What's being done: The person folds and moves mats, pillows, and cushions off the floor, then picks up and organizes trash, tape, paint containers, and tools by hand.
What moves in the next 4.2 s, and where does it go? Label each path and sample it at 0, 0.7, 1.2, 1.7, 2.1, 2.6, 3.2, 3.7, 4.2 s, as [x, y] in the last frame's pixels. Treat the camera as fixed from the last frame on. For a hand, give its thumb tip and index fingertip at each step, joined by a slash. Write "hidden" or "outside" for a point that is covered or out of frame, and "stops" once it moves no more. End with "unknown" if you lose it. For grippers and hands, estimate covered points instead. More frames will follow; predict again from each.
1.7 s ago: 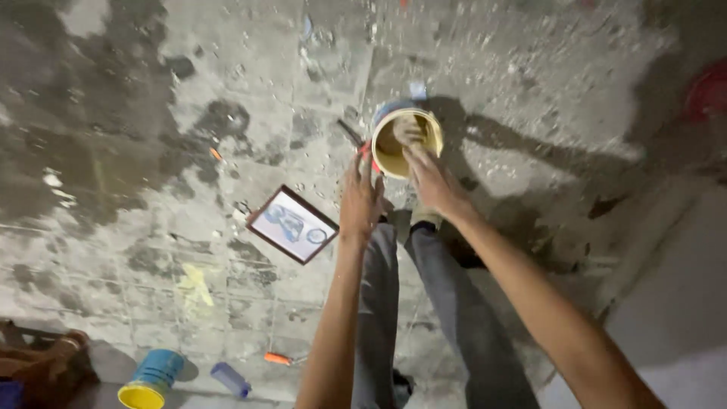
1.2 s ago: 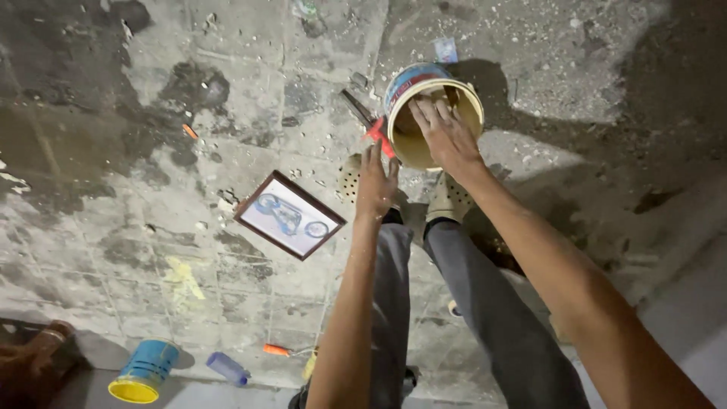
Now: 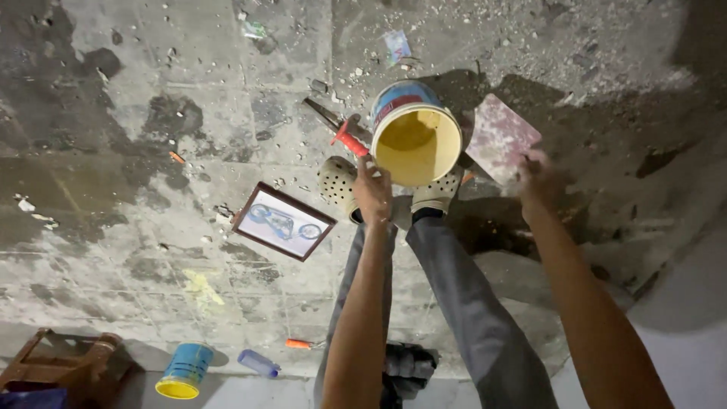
pink paint-stained flat sheet: [501, 139] [509, 81] [509, 81] hidden hidden hidden hidden hidden hidden
small pale blue wrapper: [396, 44] [396, 44] hidden hidden hidden outside outside outside outside
left hand: [386, 168]/[375, 157] [346, 107]/[334, 75] [337, 110]/[319, 85] [311, 185]/[283, 147] outside outside outside outside outside
right hand: [522, 160]/[523, 155] [408, 62]/[393, 41] [414, 59]/[406, 52] [417, 102]/[399, 83] outside outside outside outside outside

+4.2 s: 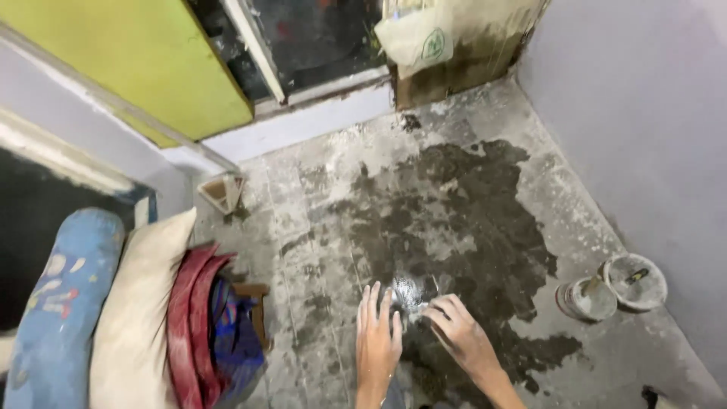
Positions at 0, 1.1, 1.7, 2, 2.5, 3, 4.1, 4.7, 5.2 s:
small pale blue wrapper: [421, 308] [383, 64] hidden hidden hidden hidden hidden hidden hidden
left hand: [396, 314]/[388, 290] [355, 75]/[355, 62] [376, 3]/outside outside outside [374, 17]/[363, 14] [227, 158]/[196, 171] [173, 290]/[152, 321] [208, 398]/outside
right hand: [434, 327]/[426, 311] [385, 74]/[385, 64] [402, 11]/[401, 4] [405, 12]/[407, 0] [408, 11]/[410, 7] [388, 6]/[386, 9] [216, 141]/[187, 142] [136, 273]/[107, 295] [160, 397]/outside

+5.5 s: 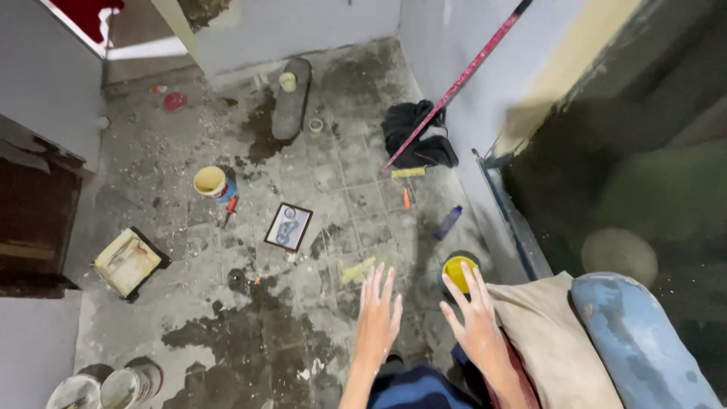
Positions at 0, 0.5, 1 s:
left hand: [399, 296]/[391, 267] [369, 207]/[359, 184] [343, 134]/[329, 106]
right hand: [443, 305]/[446, 275] [402, 210]/[401, 186] [375, 114]/[367, 91]

